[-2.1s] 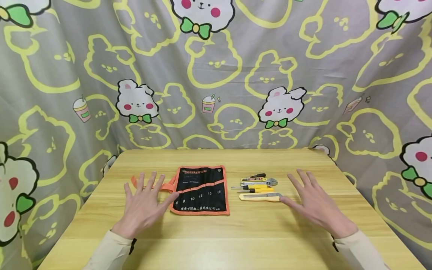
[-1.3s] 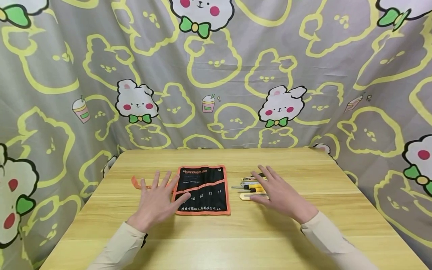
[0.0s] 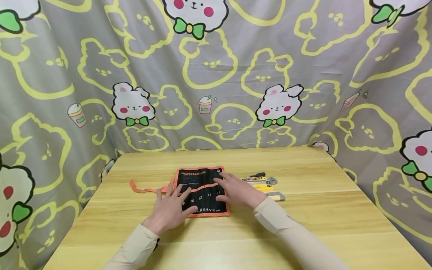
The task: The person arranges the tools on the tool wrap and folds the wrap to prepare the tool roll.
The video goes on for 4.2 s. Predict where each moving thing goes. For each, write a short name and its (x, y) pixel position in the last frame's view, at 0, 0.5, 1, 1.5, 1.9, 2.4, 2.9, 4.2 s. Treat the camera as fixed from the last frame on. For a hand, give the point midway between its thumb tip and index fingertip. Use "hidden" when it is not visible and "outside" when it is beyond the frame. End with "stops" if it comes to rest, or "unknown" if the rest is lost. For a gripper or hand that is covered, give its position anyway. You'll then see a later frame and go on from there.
left hand: (193, 200) (192, 202) (191, 203) (191, 207) (190, 206) (188, 204) (188, 204) (183, 202)
right hand: (215, 190) (210, 191) (207, 189) (208, 194) (208, 194) (208, 196) (207, 199) (205, 209)

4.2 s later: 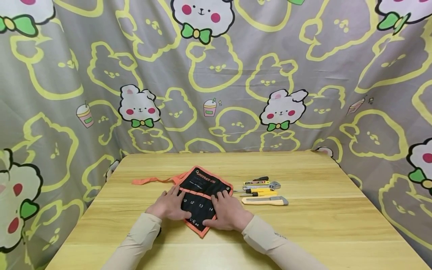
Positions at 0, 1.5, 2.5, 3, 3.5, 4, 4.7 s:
right hand: (207, 211) (206, 197) (207, 202) (206, 205) (208, 208) (210, 210) (216, 209)

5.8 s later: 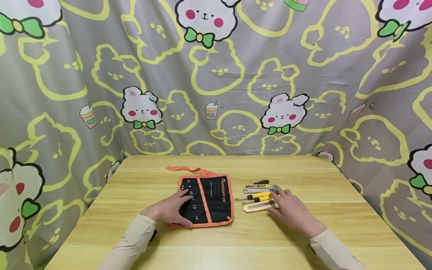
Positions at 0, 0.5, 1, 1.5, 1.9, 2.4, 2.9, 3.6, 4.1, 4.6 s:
cream utility knife with grey end: (262, 205) (265, 206) (264, 207) (264, 207) (263, 208) (263, 208) (264, 208) (257, 205) (247, 204) (240, 211)
right hand: (270, 204) (279, 208) (281, 211) (278, 212) (275, 211) (275, 211) (274, 209) (269, 206) (259, 205) (252, 209)

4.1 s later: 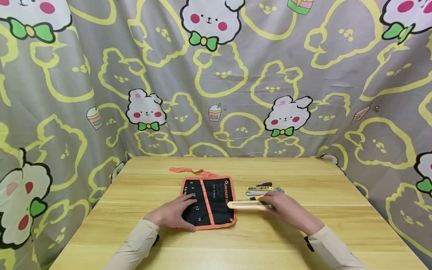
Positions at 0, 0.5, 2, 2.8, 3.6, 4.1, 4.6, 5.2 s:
cream utility knife with grey end: (250, 205) (244, 212) (234, 216) (231, 217) (227, 217) (225, 218) stops
right hand: (262, 207) (255, 211) (245, 217) (242, 219) (236, 220) (234, 221) (232, 222) (230, 222)

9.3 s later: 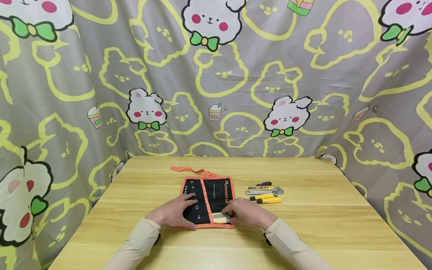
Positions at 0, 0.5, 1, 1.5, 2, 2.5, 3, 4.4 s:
right hand: (225, 220) (223, 222) (221, 221) (220, 221) (219, 221) (220, 220) (235, 206) (275, 202)

